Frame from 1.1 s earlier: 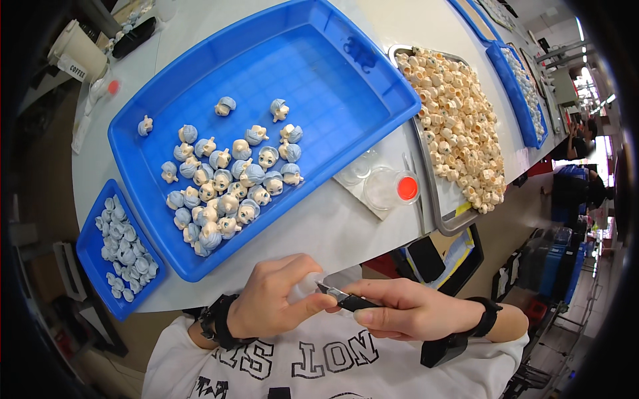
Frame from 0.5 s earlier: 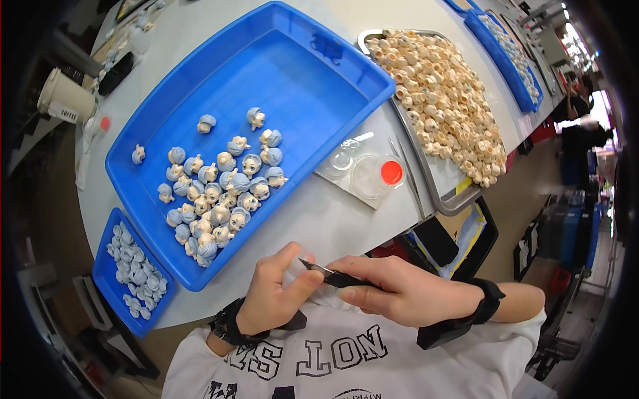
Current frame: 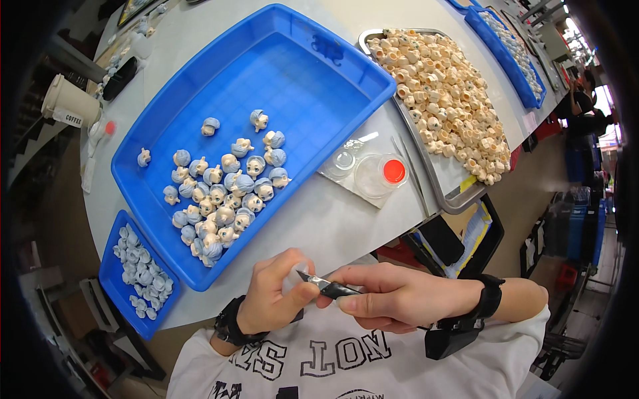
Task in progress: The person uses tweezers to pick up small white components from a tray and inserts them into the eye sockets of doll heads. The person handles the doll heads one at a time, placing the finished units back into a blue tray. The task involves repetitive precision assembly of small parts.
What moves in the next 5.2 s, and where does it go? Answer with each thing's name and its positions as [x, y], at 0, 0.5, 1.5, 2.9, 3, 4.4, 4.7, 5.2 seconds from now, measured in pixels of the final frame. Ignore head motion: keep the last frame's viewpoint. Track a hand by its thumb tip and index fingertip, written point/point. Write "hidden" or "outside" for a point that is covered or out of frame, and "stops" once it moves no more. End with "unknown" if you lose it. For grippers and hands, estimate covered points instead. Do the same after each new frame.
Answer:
small translucent glue bottle: [296, 278] [296, 267] [291, 296] [283, 285] [283, 285] [276, 295] stops
black utility knife: [336, 290] [335, 278] [348, 299] [327, 290] [328, 290] [318, 297] [317, 296] [314, 294]
left hand: [317, 291]/[307, 278] [314, 268]/[309, 271] [308, 307]/[316, 295] [312, 287]/[303, 281] [311, 287]/[303, 281] [295, 297]/[302, 296] stops
right hand: [340, 304]/[325, 312] [336, 294]/[324, 287] [359, 314]/[335, 293] [346, 309]/[315, 272] [348, 310]/[314, 271] [345, 319]/[291, 267] [342, 316]/[293, 267] [337, 316]/[289, 268]

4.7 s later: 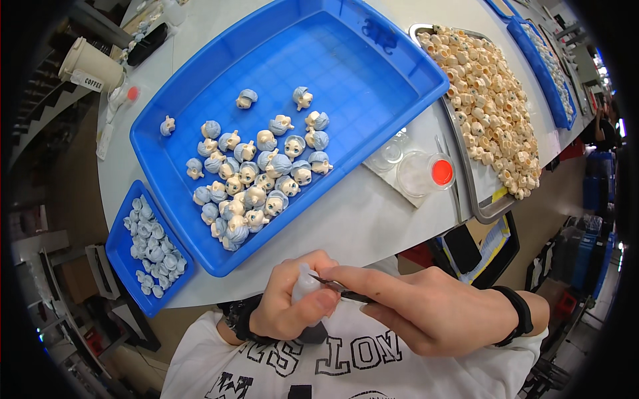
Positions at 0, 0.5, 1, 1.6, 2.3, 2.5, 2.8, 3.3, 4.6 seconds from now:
small translucent glue bottle: [306, 289] [304, 290] [304, 289] [303, 290] [306, 293] [306, 294] [307, 294] [315, 300] [323, 307]
black utility knife: [353, 295] [350, 293] [347, 294] [346, 295] [348, 294] [348, 294] [344, 294] [346, 298] [394, 283]
left hand: [327, 294]/[332, 290] [326, 294]/[330, 289] [327, 296]/[330, 290] [326, 295]/[331, 289] [327, 301]/[328, 299] [327, 302]/[330, 302] [328, 301]/[331, 302] [339, 311]/[345, 308] [353, 331]/[349, 301]
right hand: [375, 319]/[332, 262] [369, 318]/[329, 263] [364, 317]/[323, 262] [368, 317]/[328, 267] [389, 314]/[333, 273] [391, 315]/[333, 276] [390, 310]/[334, 274] [374, 316]/[327, 277] [398, 295]/[371, 271]

